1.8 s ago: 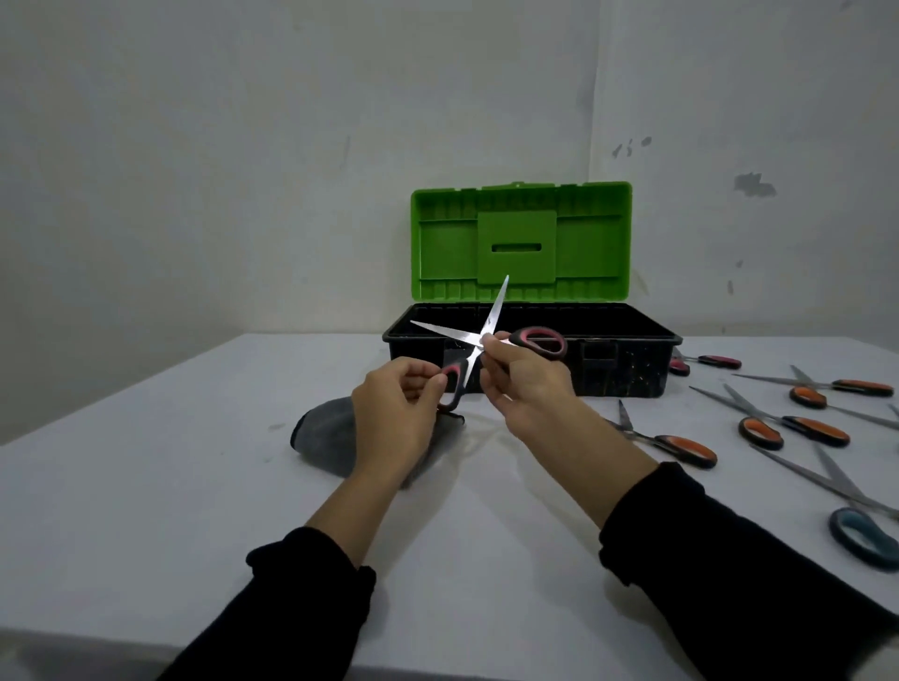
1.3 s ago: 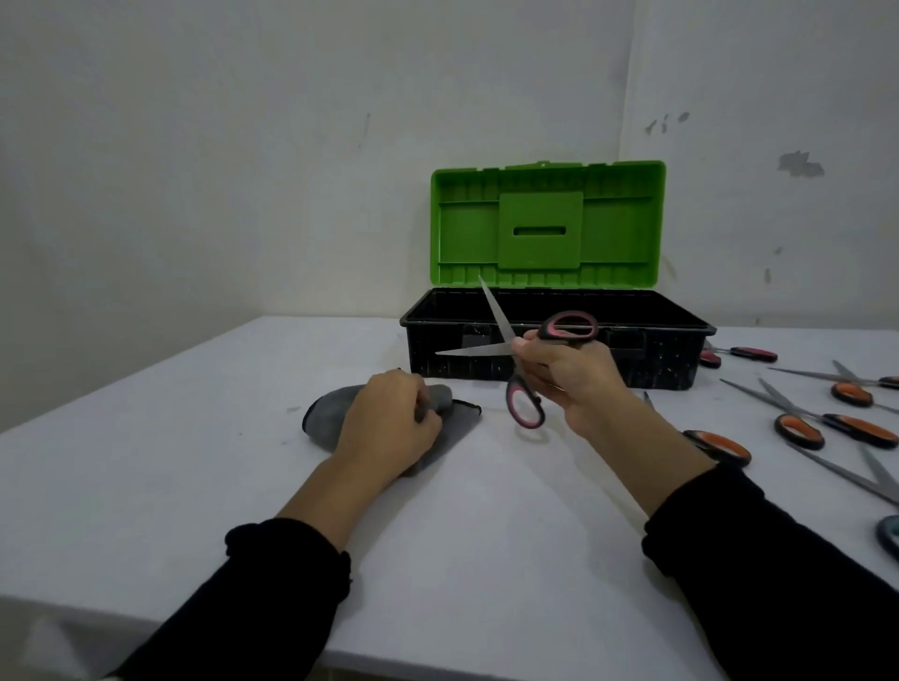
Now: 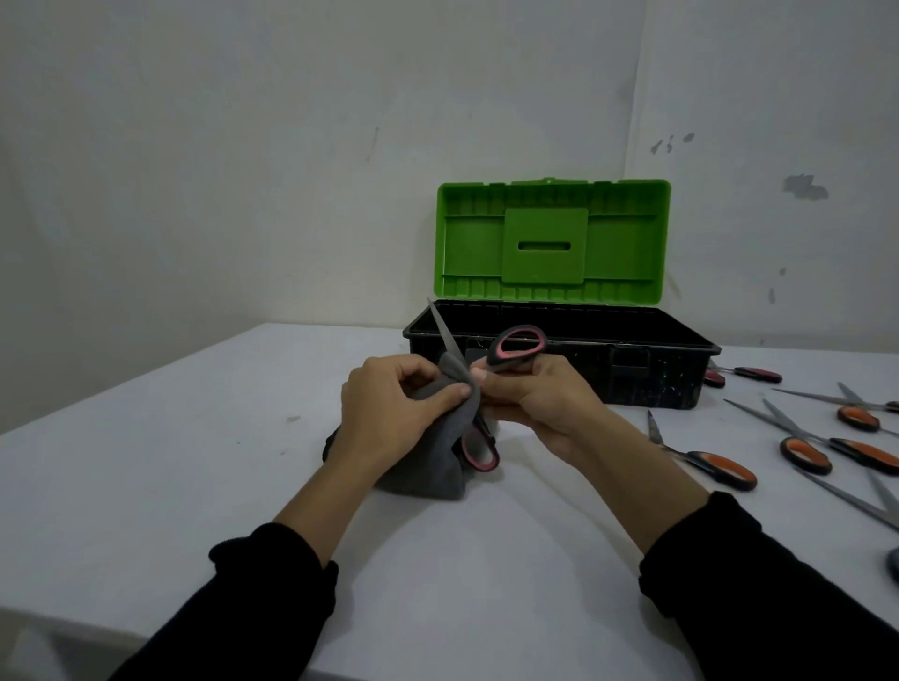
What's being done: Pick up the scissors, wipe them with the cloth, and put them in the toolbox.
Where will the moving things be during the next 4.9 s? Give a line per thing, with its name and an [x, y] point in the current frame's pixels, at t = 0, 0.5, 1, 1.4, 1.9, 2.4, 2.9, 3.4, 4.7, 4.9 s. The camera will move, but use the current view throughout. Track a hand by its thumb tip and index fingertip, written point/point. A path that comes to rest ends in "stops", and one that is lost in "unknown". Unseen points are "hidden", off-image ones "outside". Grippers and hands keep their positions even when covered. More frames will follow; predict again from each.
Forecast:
pink and black scissors: [471, 375] [465, 366] [466, 364] [510, 342] [494, 386] [483, 371] [474, 362] [475, 363] [491, 380] [484, 357]
gray cloth: [426, 447] [427, 443] [432, 440] [422, 442] [429, 436] [446, 445] [449, 442] [446, 443] [432, 439] [433, 437]
left hand: [474, 386]/[455, 387] [467, 368]/[451, 376] [457, 367]/[455, 370] [421, 388]/[423, 376] [433, 371]/[432, 364] [458, 385]/[452, 381] [473, 371]/[466, 372] [470, 379]/[468, 369] [416, 371]/[427, 366] [412, 366]/[419, 363]
right hand: [471, 377]/[468, 373] [469, 362]/[466, 363] [470, 363]/[467, 364] [515, 325]/[512, 332] [483, 361]/[490, 377] [479, 359]/[494, 370] [469, 352]/[492, 376] [476, 348]/[500, 368] [512, 381]/[492, 372] [489, 366]/[488, 359]

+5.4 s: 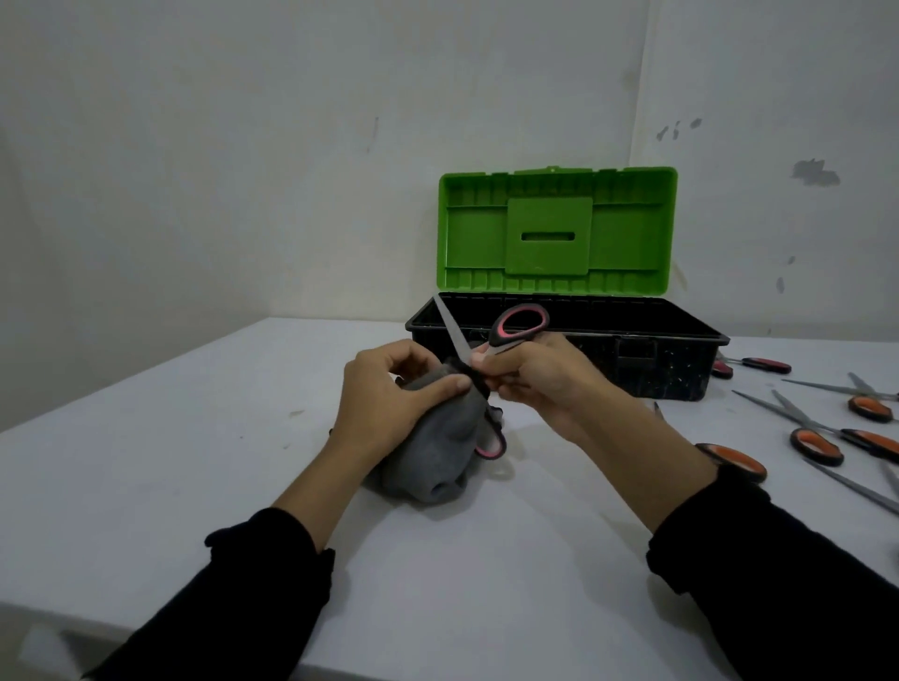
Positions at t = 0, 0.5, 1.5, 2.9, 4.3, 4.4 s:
pink and black scissors: [471, 364] [460, 358] [479, 353] [499, 324] [482, 295] [500, 298]
left hand: [466, 377]/[443, 378] [458, 366]/[445, 372] [461, 363]/[462, 349] [479, 378]/[476, 379] [485, 372]/[488, 369] [505, 392]/[504, 390]
right hand: [467, 364]/[467, 360] [462, 358]/[461, 359] [488, 355]/[490, 374] [510, 316]/[521, 311] [509, 329]/[521, 336] [526, 317]/[535, 326]

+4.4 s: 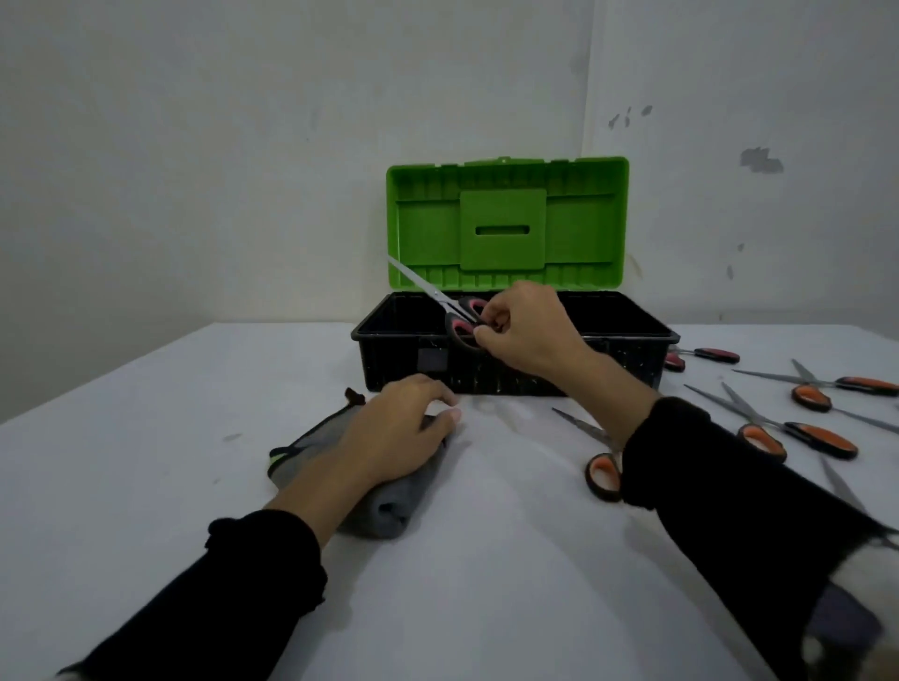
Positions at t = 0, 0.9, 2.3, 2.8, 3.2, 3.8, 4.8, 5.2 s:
pink and black scissors: [448, 303] [473, 334] hidden hidden hidden hidden hidden hidden
gray cloth: [377, 489] [377, 489] [377, 489] [377, 489] [386, 469] [409, 437] [415, 447] [410, 451]
orange and black scissors: [607, 441] [607, 441] [544, 344] [458, 334] [482, 361] [487, 377] [461, 385] [456, 382]
left hand: [455, 405]/[455, 401] [461, 415]/[468, 417] [494, 385]/[503, 385] [412, 377]/[418, 371] [423, 510]/[418, 478] [435, 390]/[433, 389] [431, 389]/[441, 399] [433, 396]/[429, 408]
right hand: [476, 323]/[486, 332] [480, 325]/[484, 329] [559, 359]/[562, 349] [458, 336]/[465, 334] [475, 356]/[484, 359] [480, 370]/[490, 368] [459, 376]/[465, 383] [453, 370]/[459, 375]

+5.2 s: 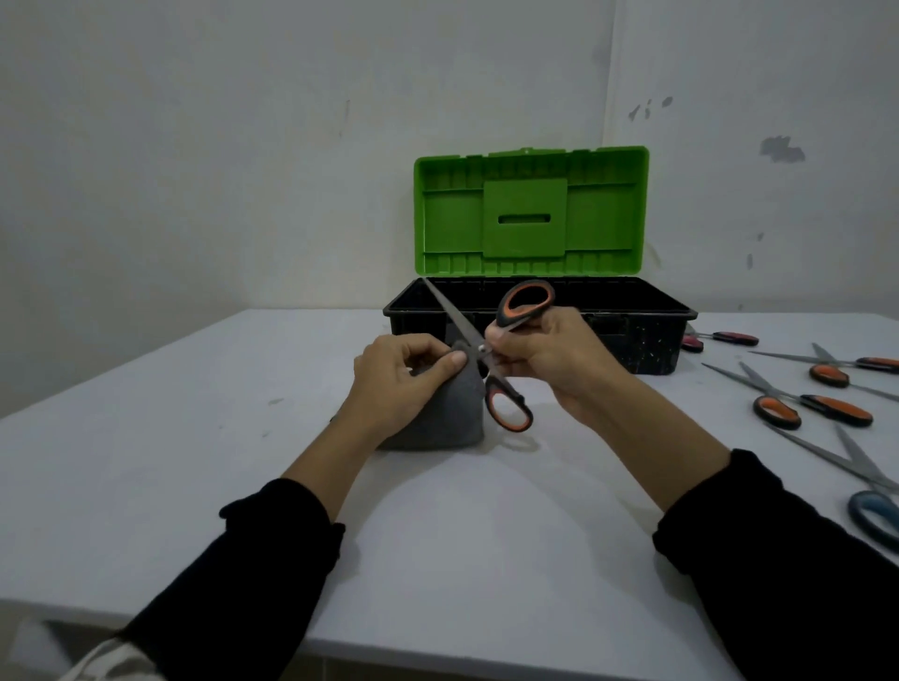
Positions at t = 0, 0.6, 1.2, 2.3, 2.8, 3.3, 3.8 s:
gray cloth: [442, 406] [440, 408] [432, 392] [461, 412] [457, 423] [449, 419] [454, 416]
orange and black scissors: [483, 350] [505, 329] [537, 330] [498, 352] [498, 359] [509, 354] [525, 351]
left hand: [464, 355]/[460, 368] [449, 354]/[455, 353] [417, 329]/[420, 328] [485, 362]/[482, 343] [491, 358]/[485, 355] [480, 358]/[477, 352] [464, 352]/[462, 351]
right hand: [482, 334]/[488, 337] [507, 317]/[510, 315] [529, 305]/[529, 307] [486, 330]/[503, 347] [488, 331]/[504, 351] [496, 328]/[518, 343] [522, 339]/[540, 332]

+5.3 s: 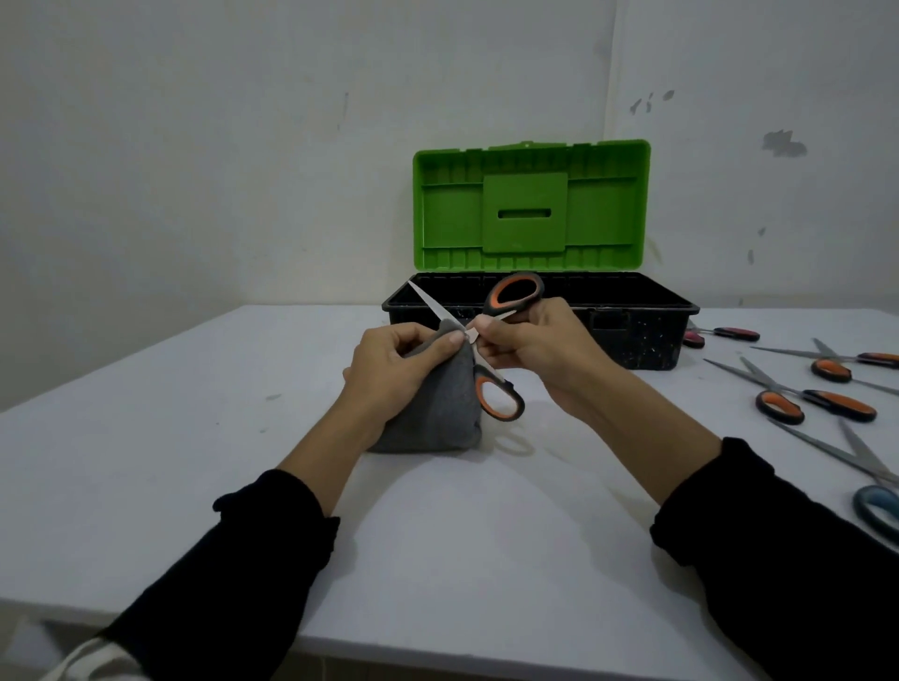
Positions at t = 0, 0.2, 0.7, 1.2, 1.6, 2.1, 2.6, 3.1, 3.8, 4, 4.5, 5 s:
gray cloth: [434, 403] [432, 405] [427, 402] [447, 400] [439, 411] [446, 412] [439, 405] [428, 407] [399, 404] stops
orange and black scissors: [469, 334] [491, 329] [521, 301] [498, 348] [492, 363] [494, 362] [483, 357] [522, 355] [490, 289] [462, 291] [437, 280] [489, 271]
left hand: [469, 327]/[460, 343] [455, 338]/[451, 351] [426, 336]/[428, 338] [464, 336]/[470, 310] [473, 374]/[472, 351] [476, 370]/[484, 354] [475, 352]/[468, 356] [436, 358]/[441, 363] [482, 338]/[488, 344] [469, 341]/[473, 341] [450, 326]/[454, 326] [487, 345]/[493, 340]
right hand: [473, 322]/[473, 334] [495, 312]/[496, 324] [526, 286]/[516, 306] [485, 319]/[504, 336] [484, 336]/[504, 354] [488, 337]/[504, 356] [479, 332]/[493, 352] [516, 338]/[529, 340] [529, 273]/[530, 272] [507, 290]/[515, 324] [490, 310]/[496, 299] [525, 298]/[532, 294]

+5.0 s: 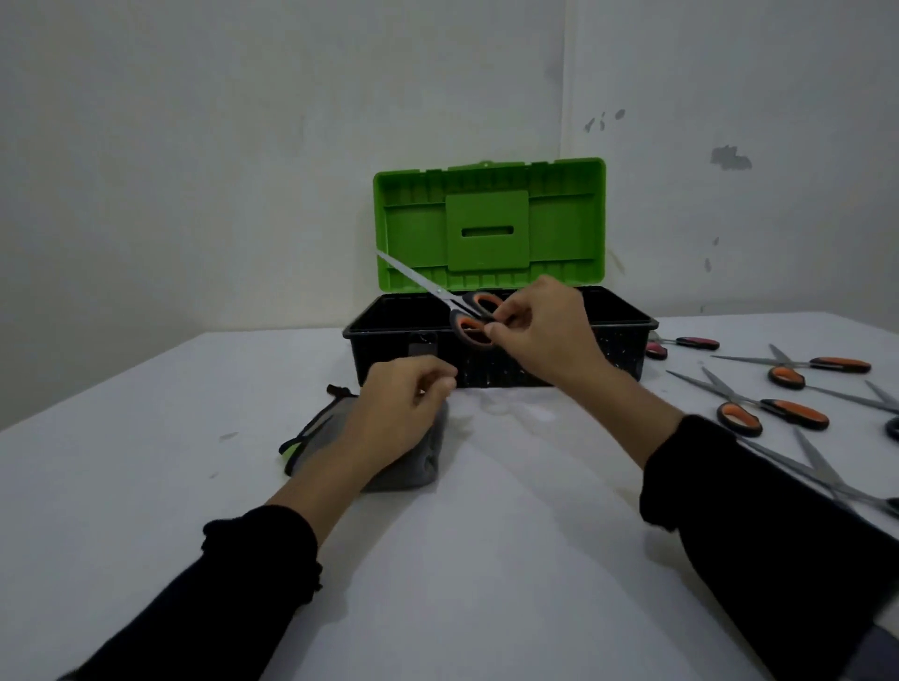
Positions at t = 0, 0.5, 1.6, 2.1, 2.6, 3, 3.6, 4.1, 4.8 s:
gray cloth: [393, 461] [393, 461] [393, 461] [393, 461] [393, 461] [393, 461] [382, 433] [440, 413] [435, 427]
orange and black scissors: [448, 296] [470, 320] hidden hidden hidden hidden hidden hidden hidden
orange and black scissors: [733, 397] hidden [762, 403] [750, 391] [668, 331] [524, 316] [489, 365] [500, 369] [480, 377]
left hand: [448, 372]/[455, 366] [487, 411]/[487, 398] [628, 453]/[630, 450] [638, 454]/[635, 449] [615, 385]/[619, 378] [479, 361]/[482, 355] [446, 465]/[440, 441] [438, 376]/[440, 380] [430, 362]/[432, 362]
right hand: [485, 322]/[493, 317] [500, 321]/[504, 322] [735, 381]/[726, 377] [742, 385]/[739, 388] [636, 341]/[636, 343] [524, 312]/[530, 308] [488, 362]/[490, 357] [501, 360]/[499, 349] [482, 371]/[482, 360]

